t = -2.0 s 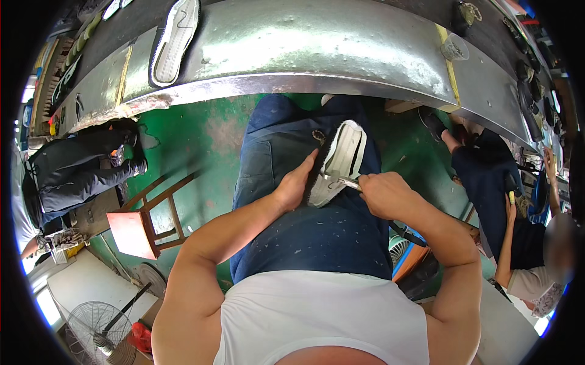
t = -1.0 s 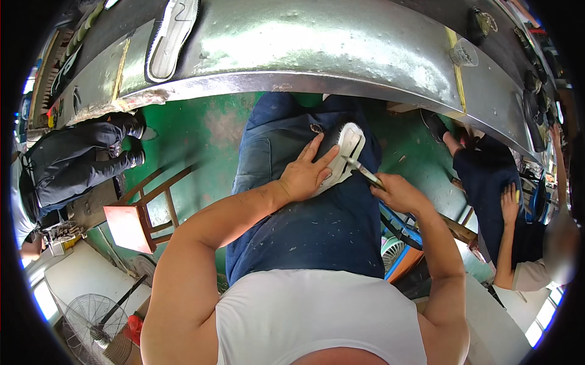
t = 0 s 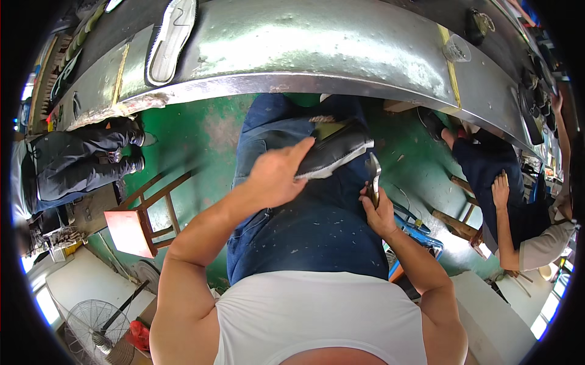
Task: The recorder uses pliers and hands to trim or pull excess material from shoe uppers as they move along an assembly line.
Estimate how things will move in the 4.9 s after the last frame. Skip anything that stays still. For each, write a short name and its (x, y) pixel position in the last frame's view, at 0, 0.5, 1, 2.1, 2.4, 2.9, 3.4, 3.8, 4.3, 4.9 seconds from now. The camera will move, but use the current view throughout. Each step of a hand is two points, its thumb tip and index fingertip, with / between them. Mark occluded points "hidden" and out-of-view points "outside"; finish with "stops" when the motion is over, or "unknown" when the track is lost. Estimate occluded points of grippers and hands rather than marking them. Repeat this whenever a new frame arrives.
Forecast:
black and olive shoe with white underside: (333, 151) (322, 159) (333, 163) (326, 156) (327, 156) (322, 159) (324, 160) (324, 158) (331, 160) (317, 158)
metal lasting pliers: (374, 178) (363, 178) (352, 172) (349, 167) (344, 136) (348, 186) (334, 192) (333, 189) (353, 187) (367, 175)
left hand: (307, 183)/(309, 140) (317, 172)/(312, 145) (309, 162)/(311, 152) (320, 164)/(324, 139) (324, 163)/(318, 135) (323, 162)/(316, 142) (325, 162)/(322, 145) (323, 164)/(316, 142) (324, 187)/(310, 155) (287, 188)/(292, 147)
right hand: (364, 199)/(365, 187) (366, 199)/(365, 188) (366, 194)/(368, 186) (351, 182)/(347, 188) (349, 148)/(353, 161) (356, 204)/(362, 204) (345, 205)/(351, 198) (344, 202)/(349, 194) (358, 204)/(365, 209) (371, 180)/(358, 189)

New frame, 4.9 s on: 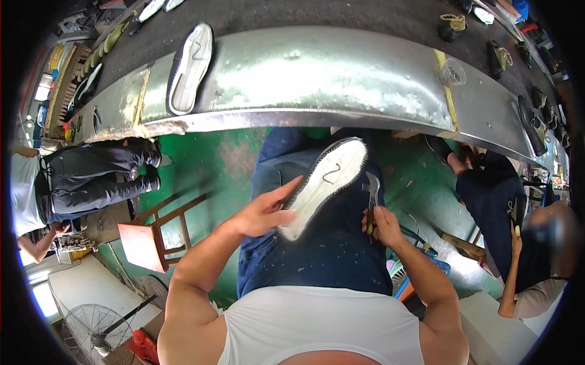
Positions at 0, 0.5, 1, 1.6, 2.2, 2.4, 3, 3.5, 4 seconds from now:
black and olive shoe with white underside: (322, 186) outside outside outside outside outside outside outside hidden
black and olive shoe with white underside: (190, 69) (190, 69) (181, 78) (312, 179) (311, 198) (322, 179) (324, 189) (322, 188) (334, 210)
metal lasting pliers: (372, 201) (365, 196) (364, 192) (378, 192) (378, 192) (384, 189) (343, 190) (341, 180) (380, 182)
left hand: (294, 214)/(300, 176) outside (199, 31)/(188, 34) (268, 182)/(253, 161) (348, 189)/(347, 168) (334, 161)/(326, 129) (322, 165)/(324, 143) (319, 163)/(319, 142) (330, 232)/(334, 191)
right hand: (376, 206)/(364, 215) (371, 203)/(360, 212) (369, 199)/(359, 210) (382, 196)/(366, 205) (380, 198)/(370, 204) (377, 210)/(372, 202) (345, 214)/(337, 209) (347, 197)/(350, 186) (356, 206)/(356, 193)

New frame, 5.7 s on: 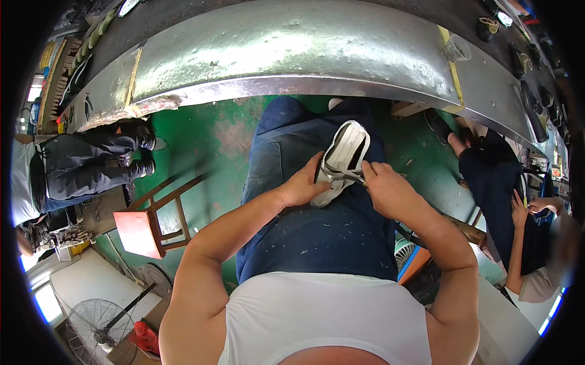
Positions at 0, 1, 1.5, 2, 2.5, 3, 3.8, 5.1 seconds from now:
black and olive shoe with white underside: (340, 162) (342, 159) (343, 158) (338, 160) (330, 154) (334, 160) (329, 163) (333, 170)
metal lasting pliers: (347, 176) (359, 167) (356, 150) (356, 173) (383, 164) (356, 175) (347, 160) (349, 130)
left hand: (331, 185)/(325, 153) (330, 160)/(332, 139) (337, 174)/(341, 147) (322, 186)/(317, 149) (351, 133)/(337, 106) (320, 163)/(317, 164) (316, 139)/(318, 142) (343, 147)/(324, 137)
right hand: (369, 188)/(366, 167) (369, 183)/(372, 172) (361, 161)/(371, 162) (356, 189)/(360, 180) (376, 184)/(376, 176) (366, 194)/(362, 178) (358, 178)/(366, 175) (356, 146)/(364, 154)

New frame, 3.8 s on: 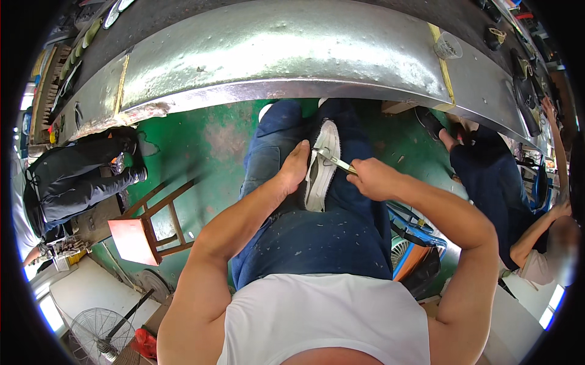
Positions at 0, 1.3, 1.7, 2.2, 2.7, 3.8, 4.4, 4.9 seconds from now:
metal lasting pliers: (338, 162) (340, 132) (349, 146) (339, 180) (341, 197) (365, 171) (364, 179) (355, 172)
left hand: (307, 141)/(309, 144) (334, 149)/(315, 139) (334, 153)/(313, 142) (333, 150)/(318, 142) (331, 166)/(317, 137) (323, 177)/(321, 144) (332, 165)/(327, 149) (332, 164)/(327, 149)
right hand: (350, 180)/(358, 177) (347, 148)/(356, 155) (353, 160)/(362, 166) (350, 194)/(356, 186) (358, 206)/(363, 201) (364, 185)/(358, 183) (363, 195)/(362, 196) (360, 184)/(365, 182)

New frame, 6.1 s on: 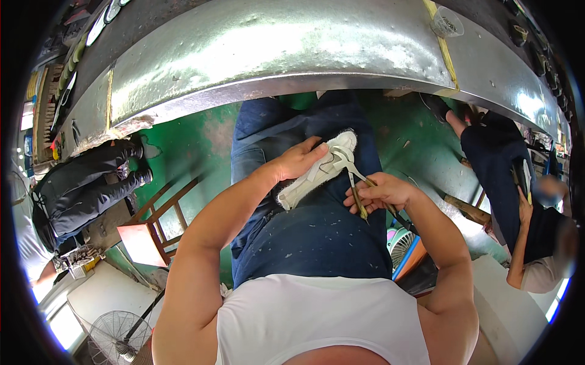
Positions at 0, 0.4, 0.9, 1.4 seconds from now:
metal lasting pliers: (352, 175) (352, 171) (356, 168) (376, 175)
left hand: (326, 147)/(321, 142) (329, 149)/(322, 142) (334, 159)/(323, 140) (342, 158)/(332, 147)
right hand: (359, 191)/(349, 194) (357, 182)/(356, 190) (367, 178)/(370, 168) (374, 196)/(378, 195)

